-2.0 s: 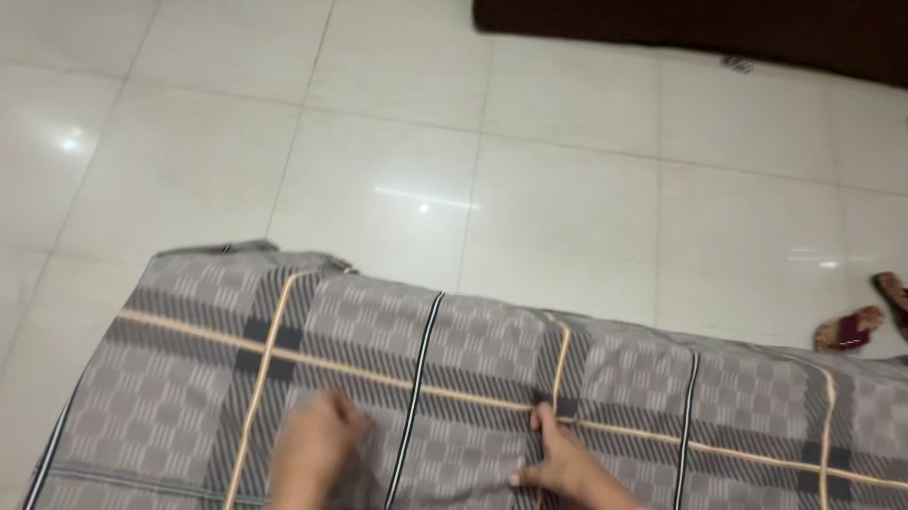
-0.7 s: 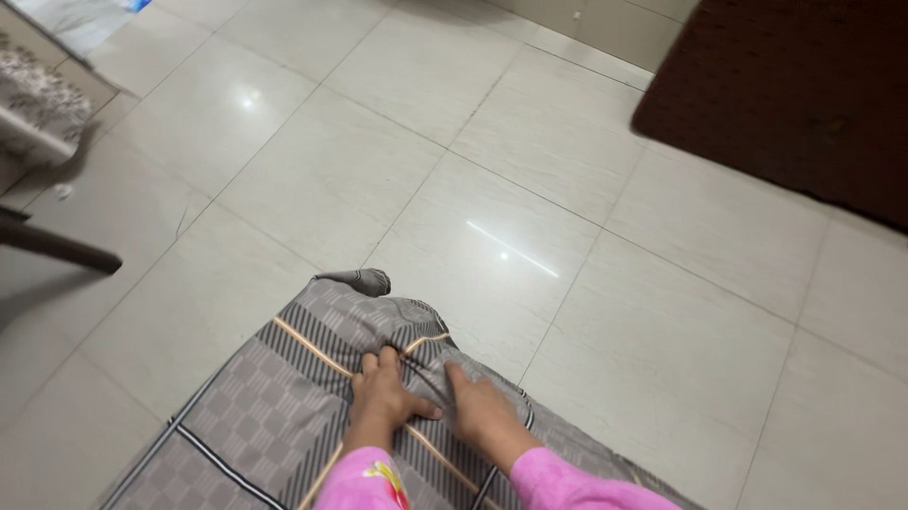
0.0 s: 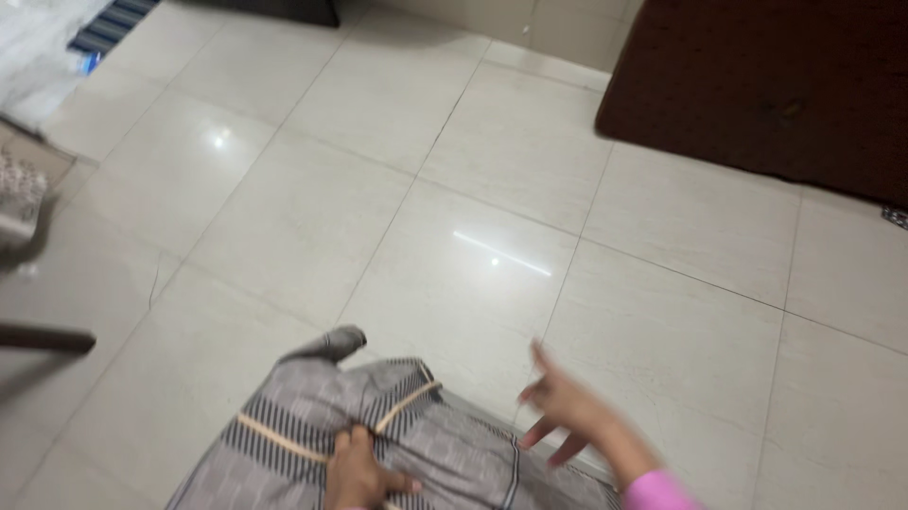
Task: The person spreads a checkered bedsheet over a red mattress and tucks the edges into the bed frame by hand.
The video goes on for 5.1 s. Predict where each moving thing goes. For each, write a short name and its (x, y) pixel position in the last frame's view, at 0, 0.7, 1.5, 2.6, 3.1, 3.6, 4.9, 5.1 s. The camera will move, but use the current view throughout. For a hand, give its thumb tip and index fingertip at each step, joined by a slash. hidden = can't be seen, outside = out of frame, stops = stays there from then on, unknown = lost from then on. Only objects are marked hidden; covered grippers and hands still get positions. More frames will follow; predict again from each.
grey checkered bedsheet: (369, 432) (408, 420) hidden hidden hidden hidden hidden hidden
left hand: (415, 486)/(363, 428) (404, 440)/(348, 374) unknown
right hand: (531, 399)/(533, 336) (728, 297)/(728, 198) unknown

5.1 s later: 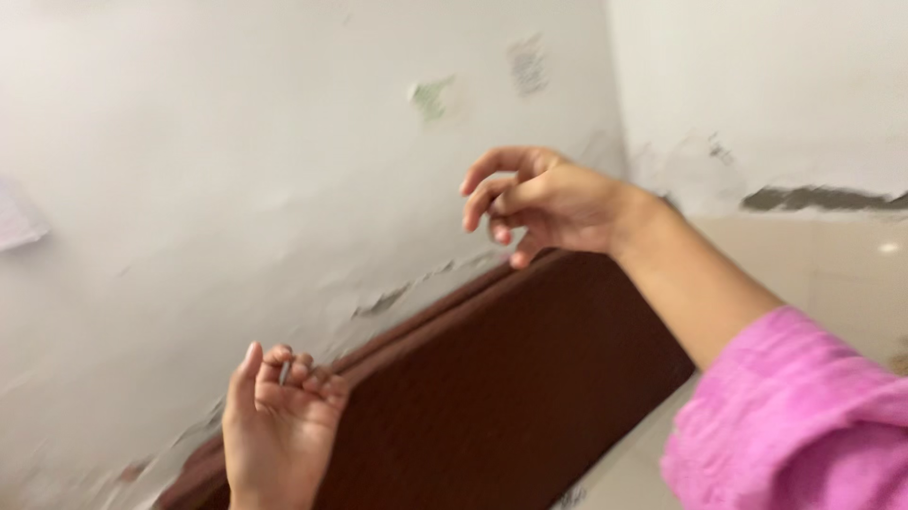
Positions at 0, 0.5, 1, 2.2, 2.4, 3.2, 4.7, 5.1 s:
left hand: (252, 348)/(278, 362) (564, 115)/(582, 133) (775, 39)/(787, 57) outside outside outside outside outside
right hand: (496, 203)/(471, 185) outside outside unknown

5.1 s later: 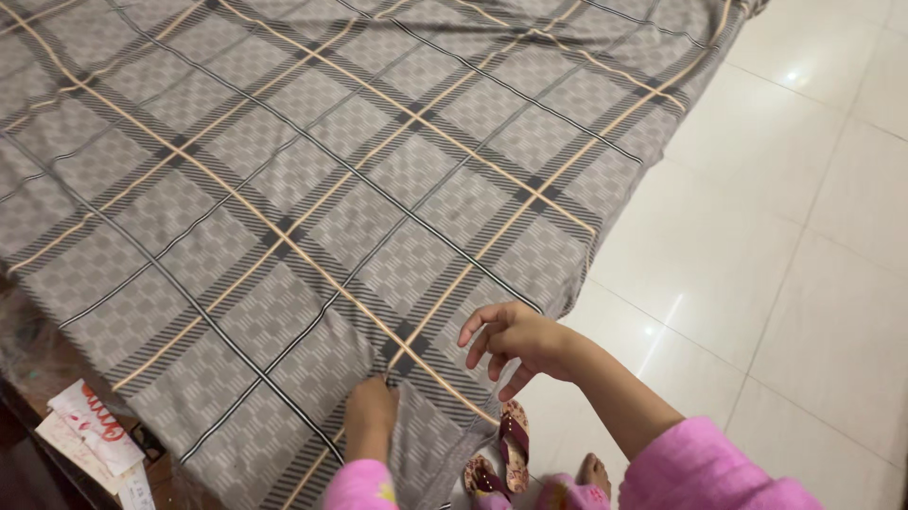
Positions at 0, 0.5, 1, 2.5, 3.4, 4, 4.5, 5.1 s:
grey checkered bedsheet: (319, 198) (340, 227) (447, 207) (558, 66) outside stops
left hand: (398, 392)/(385, 386) (472, 448)/(432, 431) (488, 414)/(473, 418) (509, 313)/(498, 313) (571, 207)/(569, 211) outside outside outside
right hand: (492, 356)/(466, 348) (561, 386)/(527, 375) (601, 382)/(569, 368) (669, 269)/(649, 250) outside outside outside outside

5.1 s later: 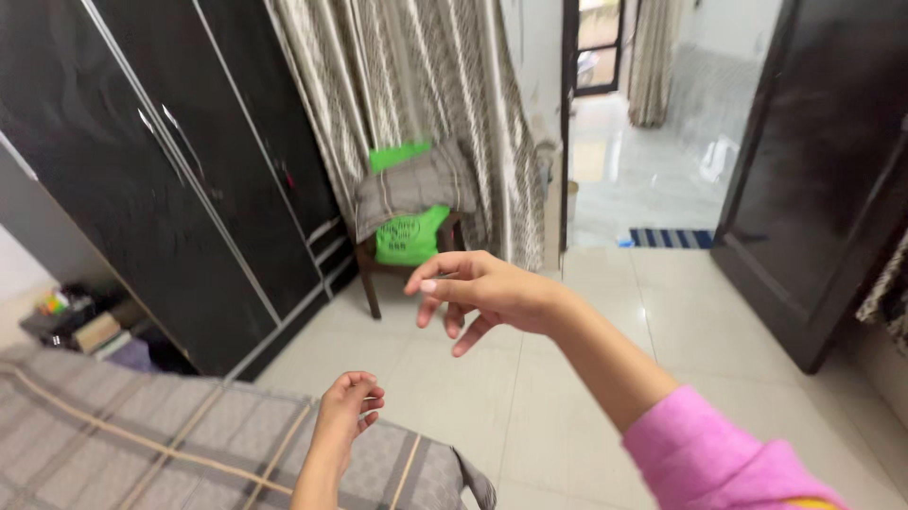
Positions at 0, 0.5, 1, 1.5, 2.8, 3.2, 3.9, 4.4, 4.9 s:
grey checkered bedsheet: (191, 446) (271, 408) (275, 388) outside outside outside outside (127, 473) (134, 478)
left hand: (369, 381)/(372, 384) (427, 442)/(420, 460) (435, 433)/(433, 443) (373, 384)/(373, 390) (83, 418)/(78, 427) (49, 376)/(42, 395) (295, 469)/outside (289, 460)/(240, 488) (299, 451)/(250, 487)
right hand: (425, 289)/(413, 296) (464, 284)/(457, 289) (440, 292)/(434, 297) (415, 207)/(407, 217) (248, 106)/(194, 125) (156, 133)/(71, 153) (247, 400)/(238, 426) (275, 436)/(242, 471) (277, 452)/(239, 487)

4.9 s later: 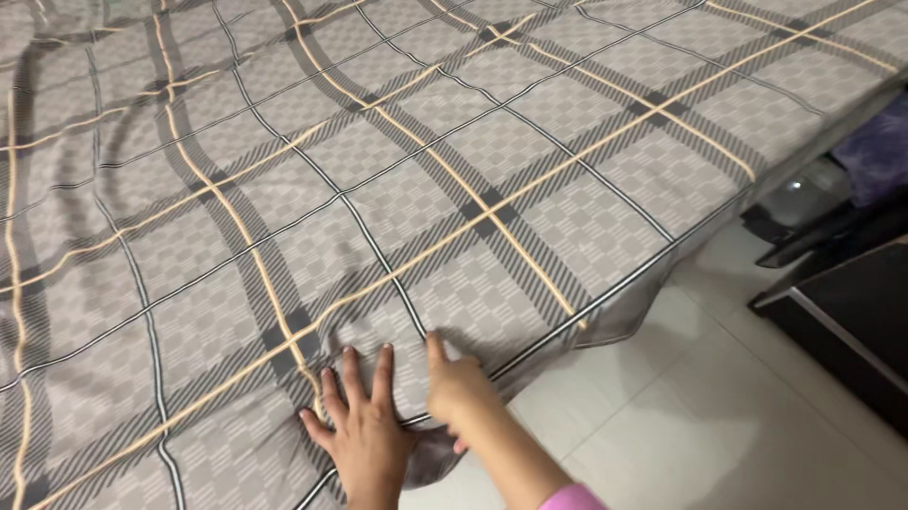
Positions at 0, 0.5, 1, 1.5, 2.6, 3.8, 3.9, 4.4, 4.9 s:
grey checkered bedsheet: (348, 184) (334, 196) (359, 194) (357, 207) (347, 210) (358, 189) (359, 165) outside outside
left hand: (419, 425)/(385, 340) (408, 402)/(362, 319) (419, 416)/(381, 342) (415, 399)/(370, 323) (409, 386)/(370, 310) (413, 350)/(378, 281) (398, 361)/(381, 299) (433, 302)/(428, 299) outside
right hand: (443, 392)/(432, 330) (450, 419)/(442, 339) (463, 404)/(449, 325) (445, 368)/(428, 311) (432, 363)/(420, 304) (459, 341)/(433, 308) (474, 366)/(446, 357) (621, 172)/(564, 166) outside

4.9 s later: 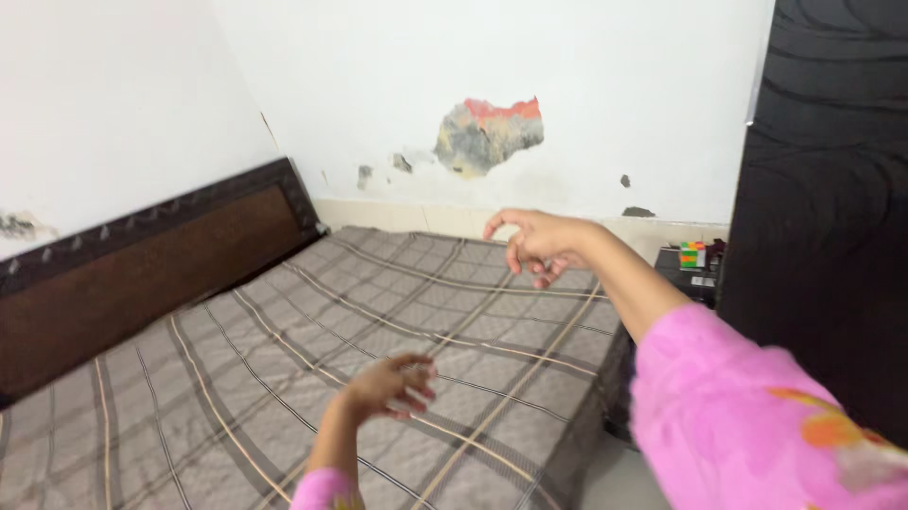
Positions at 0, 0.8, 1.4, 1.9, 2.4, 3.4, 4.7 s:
grey checkered bedsheet: (340, 361) (340, 361) (340, 361) (469, 340) (462, 347) (451, 330) (408, 181)
left hand: (430, 371)/(429, 362) (561, 440)/(527, 414) (571, 425)/(523, 389) (561, 418)/(518, 387) (533, 421)/(496, 399) (522, 408)/(494, 391) (454, 148)/(449, 153)
right hand: (528, 269)/(489, 243) (606, 352)/(598, 352) (579, 404)/(569, 386) (576, 386)/(565, 369) (552, 400)/(534, 386) (546, 390)/(538, 379) (530, 44)/(531, 29)

